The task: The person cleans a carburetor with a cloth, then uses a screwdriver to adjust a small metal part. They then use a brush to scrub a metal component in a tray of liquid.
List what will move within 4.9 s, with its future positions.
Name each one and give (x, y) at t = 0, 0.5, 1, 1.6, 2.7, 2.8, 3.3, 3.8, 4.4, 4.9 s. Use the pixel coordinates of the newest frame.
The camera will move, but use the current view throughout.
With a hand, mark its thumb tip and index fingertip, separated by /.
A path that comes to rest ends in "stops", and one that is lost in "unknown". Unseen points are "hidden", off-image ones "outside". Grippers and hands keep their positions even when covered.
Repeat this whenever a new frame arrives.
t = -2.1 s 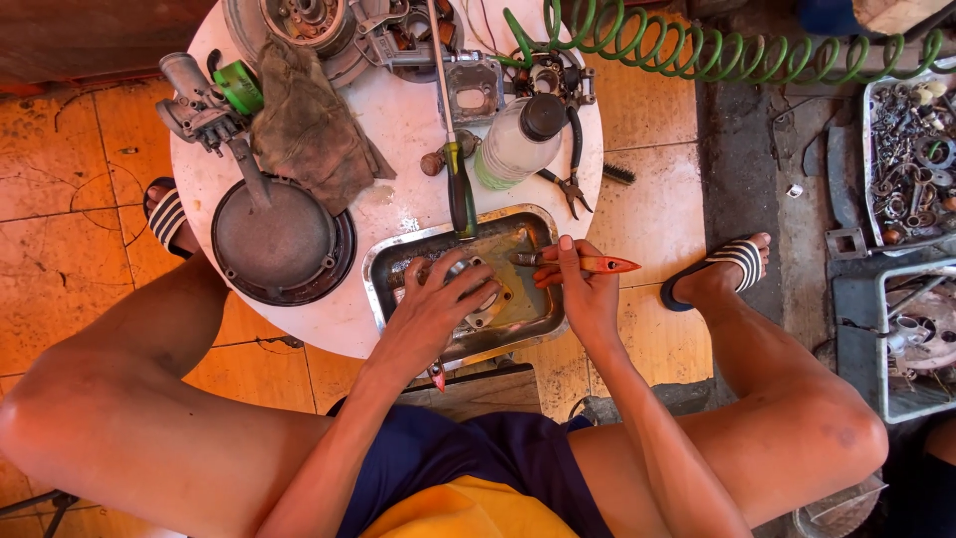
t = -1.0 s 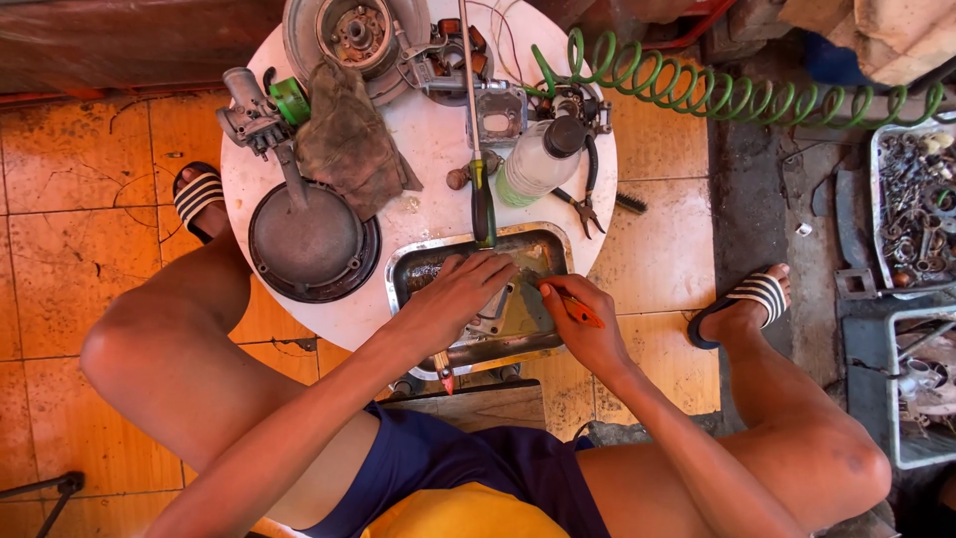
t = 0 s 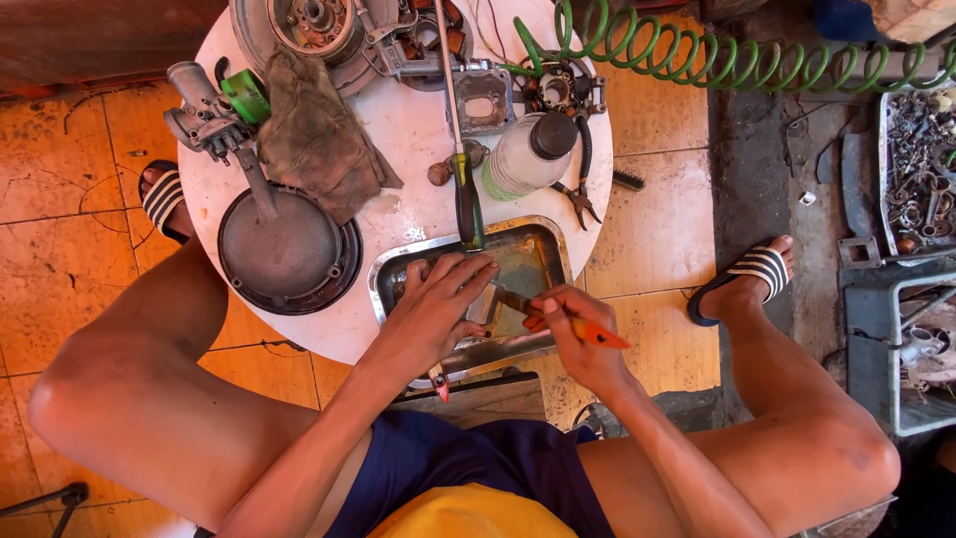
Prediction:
orange-handled paintbrush: (563, 320) (557, 336) (549, 349) (582, 314) (563, 335) (563, 341) (560, 330) (582, 318) (553, 340) (539, 345)
right hand: (546, 299)/(536, 321) (537, 317)/(528, 328) (547, 314)/(531, 325) (574, 292)/(548, 306) (548, 310)/(527, 320) (545, 316)/(525, 327) (544, 308)/(525, 328) (566, 294)/(551, 305) (537, 318)/(522, 329) (513, 324)/(512, 336)

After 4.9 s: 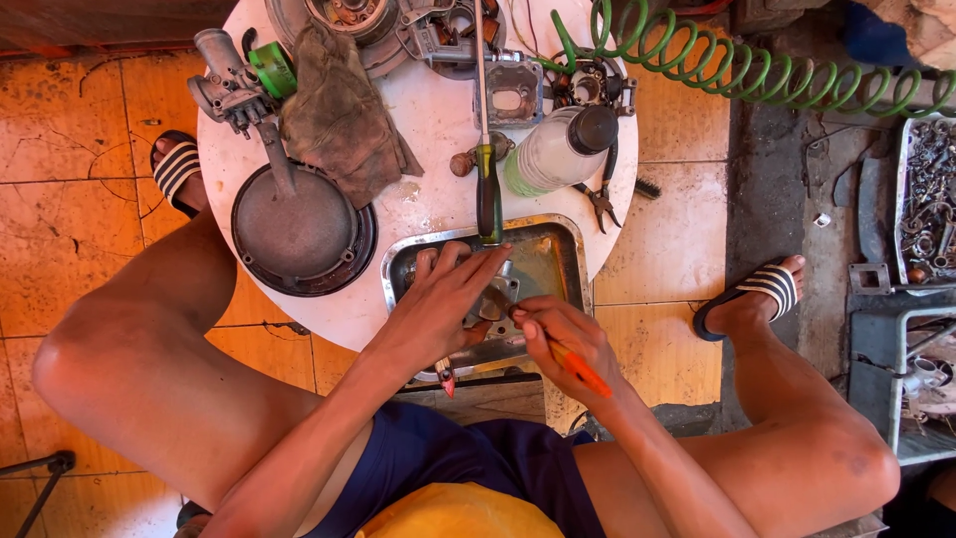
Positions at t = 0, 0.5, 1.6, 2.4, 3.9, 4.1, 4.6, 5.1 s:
orange-handled paintbrush: (550, 342) (534, 341) (561, 317) (579, 304) (584, 282) (584, 282) (581, 290) (569, 294)
left hand: (496, 327)/(506, 257) (480, 326)/(509, 244) (485, 327)/(508, 252) (494, 331)/(505, 248) (490, 325)/(507, 248) (490, 324)/(507, 246) (486, 320)/(500, 235) (503, 312)/(477, 232)
right hand: (526, 319)/(522, 332) (501, 317)/(505, 324) (534, 301)/(530, 314) (569, 278)/(544, 294) (594, 260)/(560, 274) (589, 260)/(556, 273) (595, 264)/(559, 276) (568, 264)/(539, 276)

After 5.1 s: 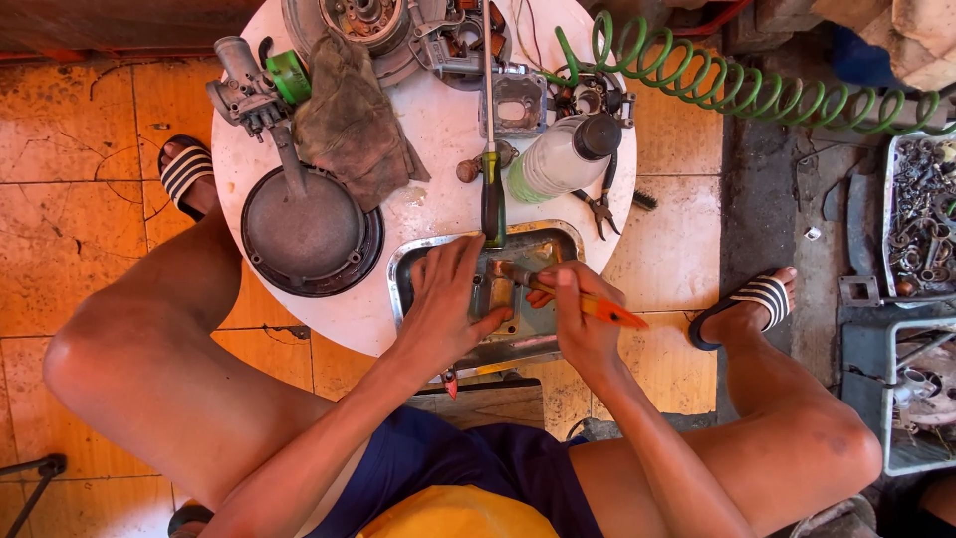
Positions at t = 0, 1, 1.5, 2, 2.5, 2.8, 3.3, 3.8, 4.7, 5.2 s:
orange-handled paintbrush: (572, 296) (564, 267) (607, 263) (604, 292) (587, 286) (611, 281) (608, 285) (578, 271) (583, 276) (602, 299)
left hand: (506, 314)/(483, 236) (509, 316)/(467, 243) (507, 312)/(468, 245) (503, 309)/(479, 254) (505, 307)/(486, 287) (502, 310)/(485, 281) (503, 309)/(486, 276) (502, 308)/(484, 277) stops
right hand: (572, 267)/(543, 279) (544, 232)/(531, 264) (596, 235)/(579, 260) (593, 264)/(565, 274) (579, 259)/(556, 275) (603, 257)/(578, 276) (607, 255)/(571, 272) (565, 242)/(542, 268) (568, 258)/(563, 286) (604, 273)/(572, 286)

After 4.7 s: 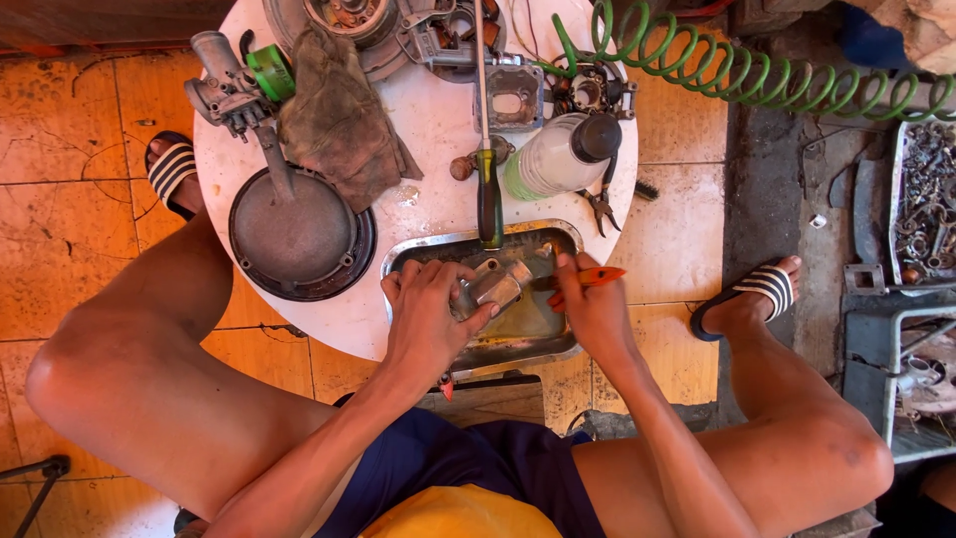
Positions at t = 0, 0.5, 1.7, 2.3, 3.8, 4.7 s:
orange-handled paintbrush: (577, 278) (596, 303) (611, 306) (594, 310) (613, 292) (597, 292)
right hand: (561, 259)/(557, 288) (597, 277)/(566, 290) (620, 278)/(582, 290) (590, 281)/(562, 294) (613, 267)/(585, 283) (591, 261)/(565, 277)

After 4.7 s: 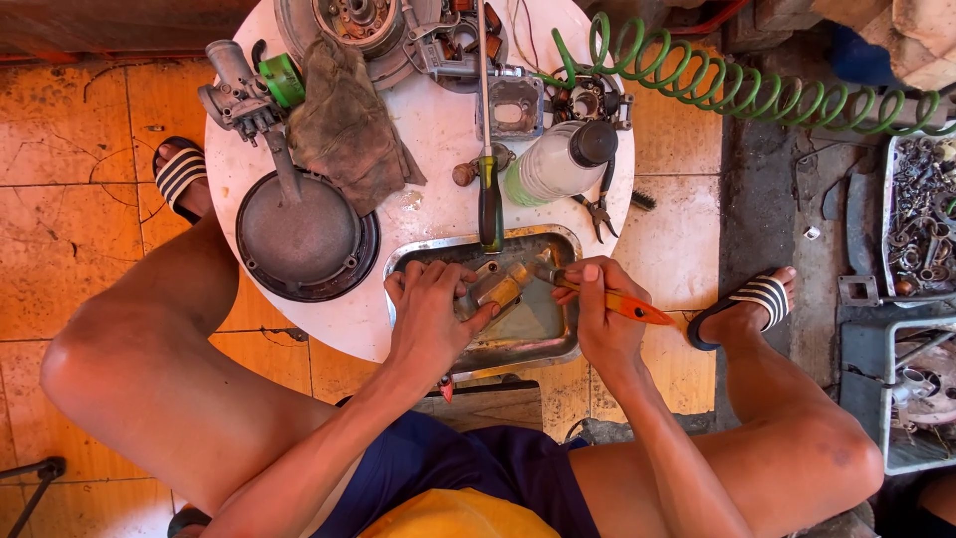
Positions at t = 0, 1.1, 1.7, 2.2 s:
orange-handled paintbrush: (600, 294) (585, 264) (606, 319) (578, 323)
right hand: (595, 265)/(569, 280) (569, 238)/(552, 259) (574, 291)/(556, 303) (550, 302)/(543, 313)

